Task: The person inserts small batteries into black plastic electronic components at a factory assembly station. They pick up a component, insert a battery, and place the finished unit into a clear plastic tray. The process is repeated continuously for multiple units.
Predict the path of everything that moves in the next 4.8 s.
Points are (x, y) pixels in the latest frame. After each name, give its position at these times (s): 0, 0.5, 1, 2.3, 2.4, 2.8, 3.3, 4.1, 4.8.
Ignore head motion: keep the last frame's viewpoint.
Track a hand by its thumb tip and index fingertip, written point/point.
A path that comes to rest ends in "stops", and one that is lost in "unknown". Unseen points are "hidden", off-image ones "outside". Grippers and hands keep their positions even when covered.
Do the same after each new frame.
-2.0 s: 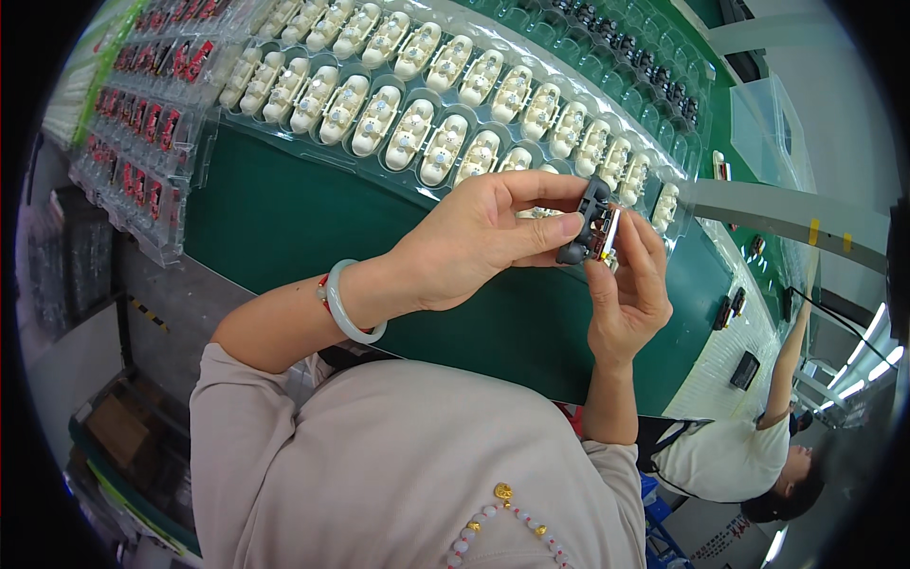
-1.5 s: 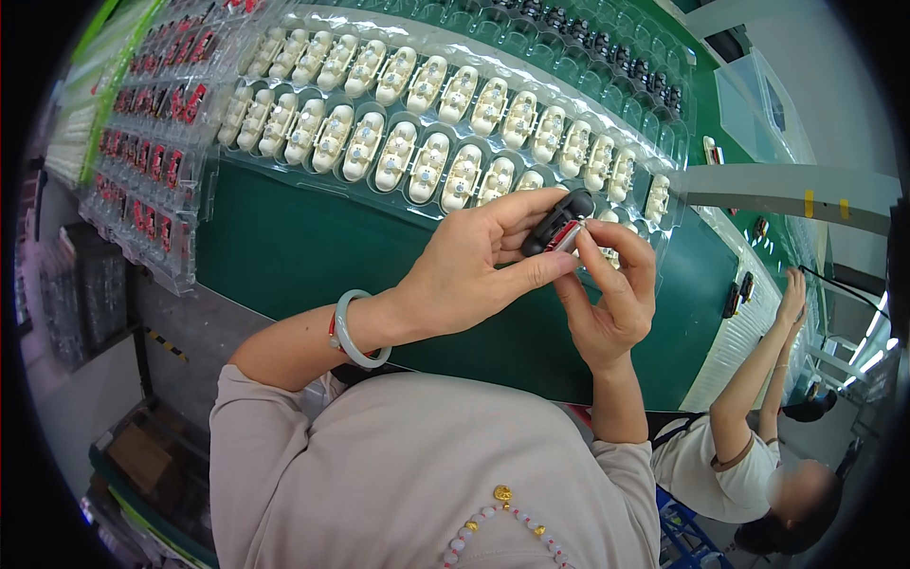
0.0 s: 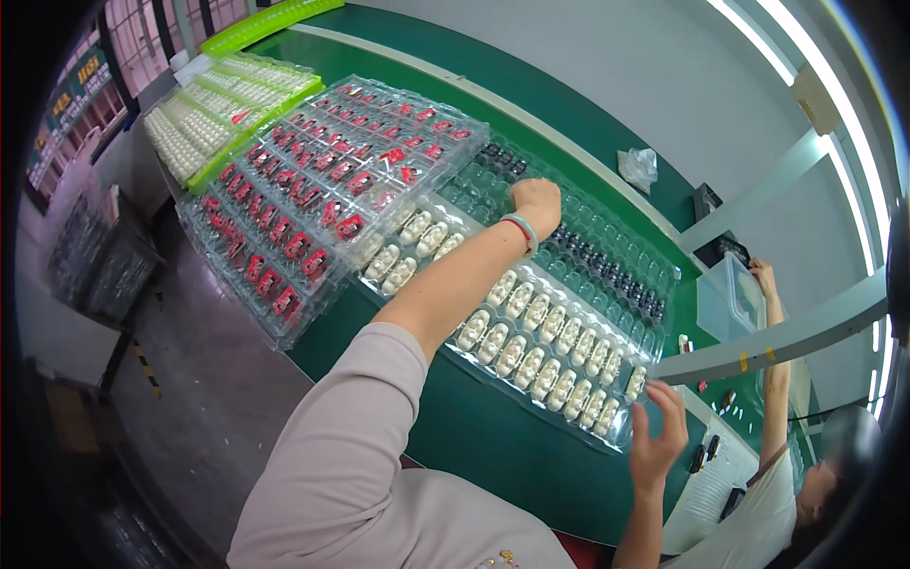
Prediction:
black plastic housing: hidden (496, 179) (512, 179) (561, 383) (563, 383) (549, 416) (537, 404) (568, 393) (575, 389)
red circuit board with battery: hidden hidden hidden (578, 407) (578, 407) (573, 407) (587, 403) (605, 400) (594, 412)
left hand: (545, 205)/(544, 203) (501, 159)/(501, 162) (514, 162)/(518, 171) (575, 405)/(573, 394) (574, 406)/(573, 394) (553, 415)/(579, 397) (569, 422)/(573, 383) (573, 381)/(582, 390) (565, 359)/(586, 369)
right hand: (636, 413)/(652, 397) (407, 150)/(408, 142) (416, 138)/(420, 130) (571, 431)/(585, 418) (571, 430)/(586, 417) (570, 427)/(579, 396) (579, 422)/(598, 392) (605, 417)/(611, 384) (575, 431)/(610, 399)

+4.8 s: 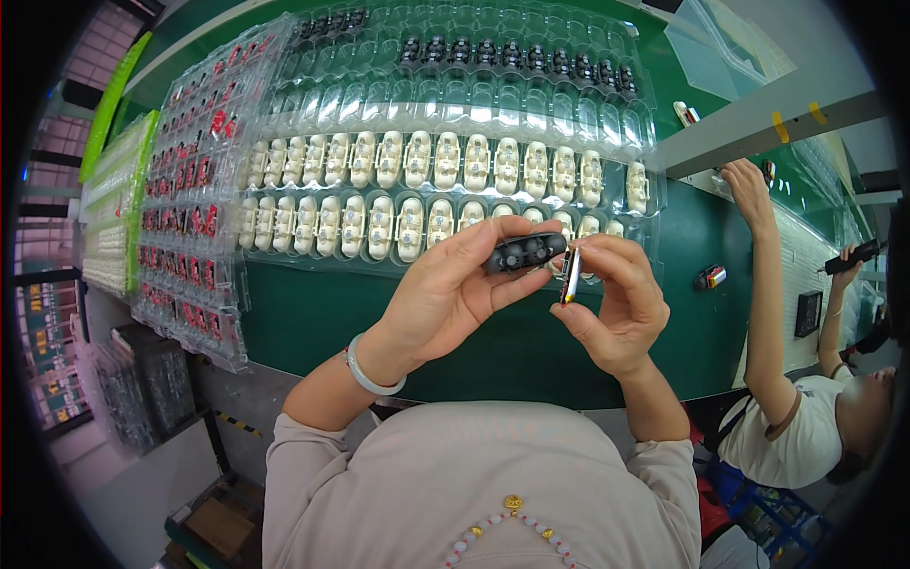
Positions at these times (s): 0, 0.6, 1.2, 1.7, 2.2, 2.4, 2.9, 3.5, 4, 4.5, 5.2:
black plastic housing: (525, 253) (546, 259) (546, 255) (548, 254) (546, 254) (538, 255) (535, 259) (759, 246) stops
red circuit board with battery: (570, 275) (589, 263) (602, 262) (599, 263) (587, 265) (565, 272) hidden hidden (761, 244) stops
red circuit board with battery: hidden hidden hidden hidden hidden hidden hidden hidden hidden (264, 25) (435, 209)
left hand: (484, 220)/(533, 214) (529, 271)/(542, 216) (531, 275)/(538, 217) (536, 286)/(539, 215) (541, 294)/(539, 214) (550, 305)/(547, 222) (531, 291)/(529, 230) (547, 330)/(559, 273) (239, 58)/(236, 58) (266, 30)/(262, 36) (406, 192)/(466, 209)
right hand: (554, 310)/(585, 249) (557, 299)/(586, 238) (562, 301)/(580, 237) (563, 302)/(583, 238) (554, 298)/(569, 248) (544, 293)/(553, 261) (520, 305)/(534, 263) (749, 236)/(767, 232) (770, 254)/(784, 242) (488, 189)/(473, 163) (440, 228)/(444, 173)

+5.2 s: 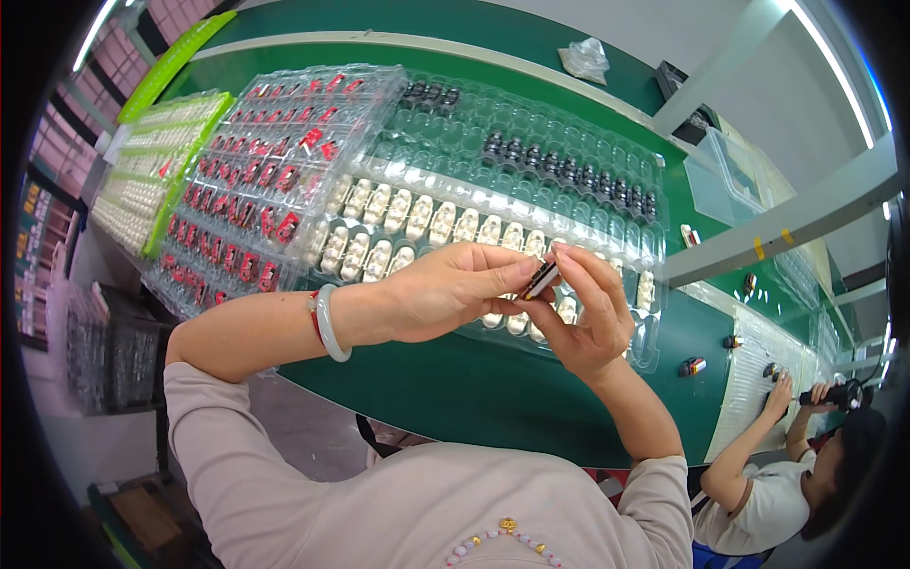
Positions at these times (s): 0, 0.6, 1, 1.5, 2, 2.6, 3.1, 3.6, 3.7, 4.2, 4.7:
black plastic housing: (492, 145) (492, 145) (507, 148) (529, 153) (555, 160) (561, 306) (571, 327) (558, 318) (563, 313) stops
red circuit board with battery: (539, 279) (621, 307) (640, 328) (619, 333) (620, 313) (547, 366) (587, 335) (577, 325) (584, 318) stops
left hand: (530, 262)/(557, 283) (487, 138)/(474, 129) (494, 122)/(487, 119) (499, 126)/(495, 121) (561, 142)/(556, 127) (555, 300)/(563, 273) (564, 310)/(572, 289) (560, 320)/(560, 280) (564, 325)/(564, 278) stops
right hand: (527, 294)/(559, 256) (629, 330)/(625, 282) (648, 349)/(638, 297) (625, 354)/(615, 302) (611, 339)/(627, 292) (545, 386)/(559, 342) (581, 359)/(596, 312) (571, 347)/(583, 303) (578, 342)/(589, 298) (587, 335)/(592, 295) (585, 335)/(592, 293)

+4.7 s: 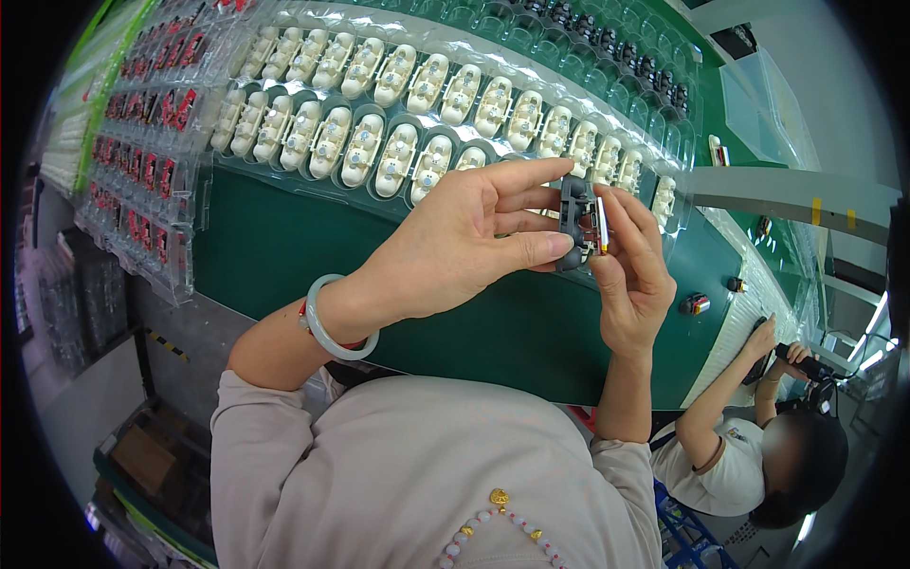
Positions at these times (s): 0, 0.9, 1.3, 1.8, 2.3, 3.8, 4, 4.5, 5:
black plastic housing: (573, 222) (573, 228) (567, 212) (587, 301) (577, 314) (587, 277) (587, 257) (592, 275) (705, 328)
red circuit board with battery: (599, 225) (592, 234) (574, 237) hidden hidden (578, 292) (582, 276) (596, 304) hidden
left hand: (565, 245)/(572, 169) (569, 254)/(584, 175) (563, 262)/(584, 143) (546, 285)/(608, 253) (437, 360)/(556, 273) (562, 285)/(602, 250) (560, 277)/(596, 237) (574, 331)/(603, 267) (564, 288)/(585, 266)
right hand: (589, 252)/(609, 196) (570, 270)/(595, 213) (553, 280)/(612, 205) (578, 307)/(612, 311) (580, 303)/(618, 354) (557, 297)/(610, 261) (568, 285)/(610, 231) (606, 315)/(638, 243) (715, 327)/(720, 319)

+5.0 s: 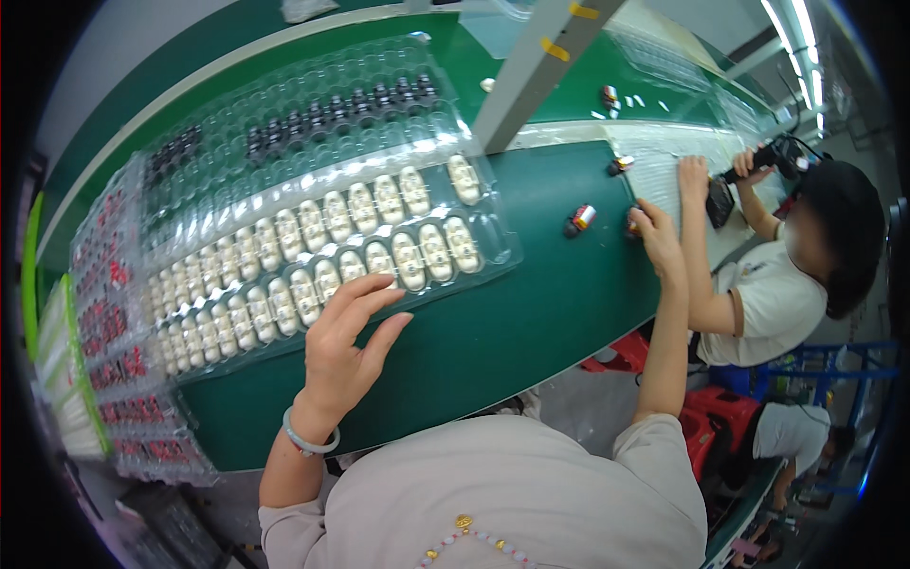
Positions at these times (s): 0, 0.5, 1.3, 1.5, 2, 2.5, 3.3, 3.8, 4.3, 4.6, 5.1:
black plastic housing: (257, 142) (257, 142) (256, 132) (256, 130) (255, 122) (324, 280) (355, 296) (414, 271) (410, 268) (396, 261) (394, 273)
red circuit board with battery: hidden hidden hidden hidden hidden hidden hidden (123, 269) (348, 307) (357, 293) (395, 301)
left hand: (403, 318)/(397, 294) (321, 214)/(306, 197) (267, 116)/(271, 114) (265, 119)/(268, 116) (250, 114)/(246, 111) (316, 308)/(287, 296) (123, 269)/(117, 269) (120, 258)/(114, 257) (334, 308)/(339, 285) (359, 312)/(352, 275) (374, 325)/(374, 306)
right hand: (636, 214)/(639, 203) (648, 203)/(653, 194) (468, 224)/(456, 218) (421, 257)/(405, 256) (349, 170)/(338, 161) (351, 265)/(322, 279) (392, 296)/(339, 264) (471, 272)/(375, 231) (467, 251)/(377, 238) (439, 228)/(376, 248) (412, 251)/(373, 289)

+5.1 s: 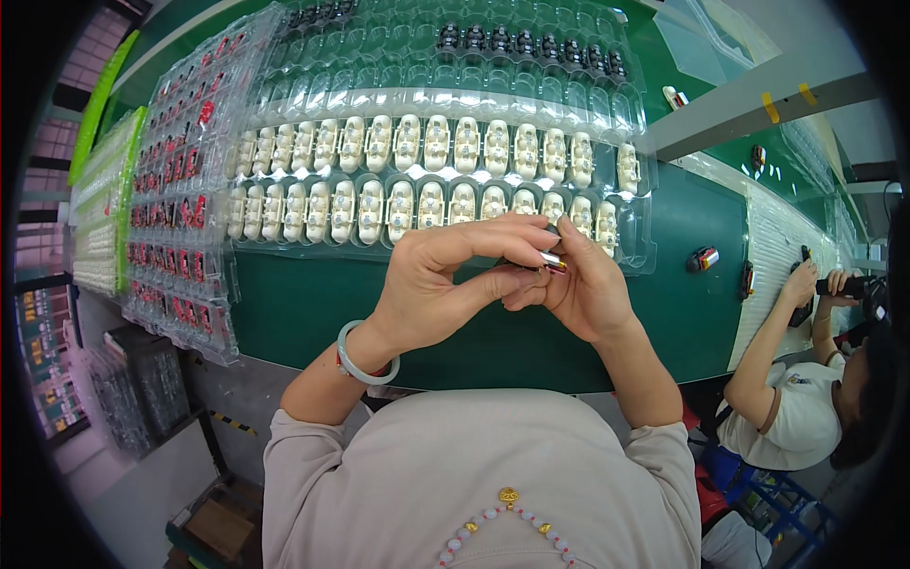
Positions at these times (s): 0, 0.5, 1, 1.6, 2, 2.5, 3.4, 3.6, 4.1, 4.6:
black plastic housing: (552, 232) (547, 215) (490, 214) (493, 213) (500, 219) (501, 222) (534, 238) stops
red circuit board with battery: (550, 262) (533, 253) (536, 245) (534, 241) (535, 252) (540, 254) (568, 227) stops
left hand: (513, 275)/(529, 258) (516, 258)/(537, 227) (510, 246)/(512, 205) (514, 249)/(520, 203) (520, 257)/(525, 210) (518, 256)/(529, 211) (514, 226)/(548, 220) (516, 226)/(546, 216) (521, 230)/(546, 216) (524, 236)/(538, 213)
right hand: (573, 218)/(517, 237) (559, 245)/(534, 220) (559, 252)/(541, 226) (527, 269)/(550, 238) (527, 283)/(538, 241) (541, 282)/(555, 240) (562, 264)/(567, 209) (576, 257)/(568, 205) (570, 256)/(566, 208) (559, 264)/(560, 211)

